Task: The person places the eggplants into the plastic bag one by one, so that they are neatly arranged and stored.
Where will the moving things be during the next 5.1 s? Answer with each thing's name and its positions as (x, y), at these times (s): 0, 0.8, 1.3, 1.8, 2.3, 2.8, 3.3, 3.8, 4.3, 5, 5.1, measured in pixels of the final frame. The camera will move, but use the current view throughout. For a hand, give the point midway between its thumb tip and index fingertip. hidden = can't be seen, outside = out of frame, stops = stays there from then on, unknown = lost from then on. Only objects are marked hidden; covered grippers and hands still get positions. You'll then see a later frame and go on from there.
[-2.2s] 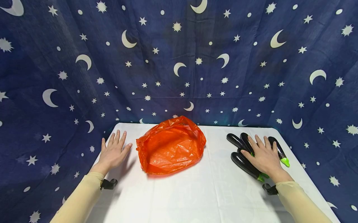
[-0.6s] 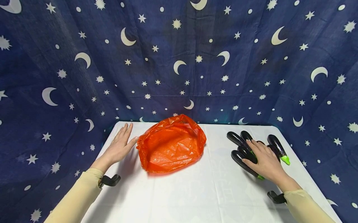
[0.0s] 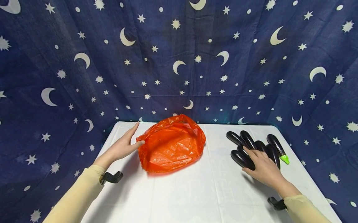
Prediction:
dark purple eggplant with green stem: (244, 162) (244, 162) (245, 163) (244, 163) (243, 163) (241, 161) (226, 151) (196, 145) (165, 143) (153, 147) (153, 147)
left hand: (142, 132) (149, 132) stops
right hand: (245, 159) (248, 164) (248, 166) (246, 163) (244, 164) (243, 161) (230, 150) (198, 144) (166, 142) (153, 146) (153, 147)

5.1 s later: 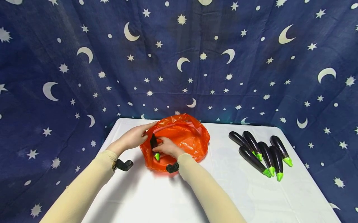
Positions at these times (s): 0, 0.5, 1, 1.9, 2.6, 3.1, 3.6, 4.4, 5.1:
right hand: (154, 145) (152, 147) (154, 147) (169, 146) (200, 146) (227, 139) (247, 139) (251, 150) (254, 156)

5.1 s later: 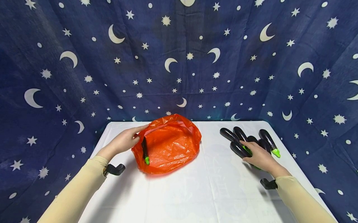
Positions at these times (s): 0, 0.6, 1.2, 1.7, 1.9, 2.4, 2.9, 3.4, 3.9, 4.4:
dark purple eggplant with green stem: (243, 154) (243, 154) (243, 154) (242, 153) (242, 153) (242, 153) (242, 154) (242, 153) (242, 154) (242, 145)
right hand: (244, 150) (245, 151) (244, 151) (245, 151) (246, 151) (245, 151) (245, 152) (245, 153) (245, 151) (243, 143)

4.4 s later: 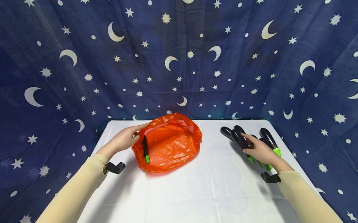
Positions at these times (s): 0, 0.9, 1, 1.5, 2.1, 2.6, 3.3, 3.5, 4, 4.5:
dark purple eggplant with green stem: (242, 144) (223, 136) (220, 136) (208, 138) (188, 140) (176, 139) (160, 141) (158, 141) (153, 144) (153, 145)
right hand: (244, 142) (226, 133) (223, 133) (209, 135) (190, 138) (176, 136) (160, 138) (158, 139) (154, 141) (153, 142)

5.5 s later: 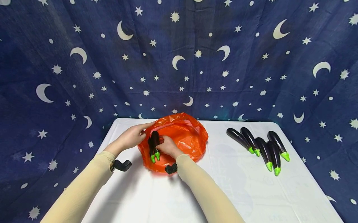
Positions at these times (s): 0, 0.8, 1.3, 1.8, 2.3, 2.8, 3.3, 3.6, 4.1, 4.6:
right hand: (157, 143) (173, 145) (207, 143) (239, 136) (241, 135) (239, 134) (239, 135) (238, 135) (238, 137) (238, 139)

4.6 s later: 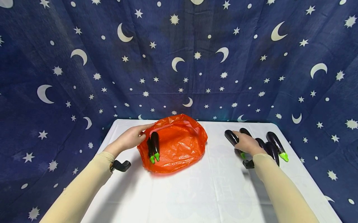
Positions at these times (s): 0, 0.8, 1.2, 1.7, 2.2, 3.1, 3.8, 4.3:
dark purple eggplant with green stem: (235, 142) (235, 142) (235, 142) (234, 137) (227, 130) (179, 146) (164, 141) (163, 142)
right hand: (237, 139) (237, 140) (237, 140) (237, 134) (229, 128) (179, 144) (165, 139) (164, 140)

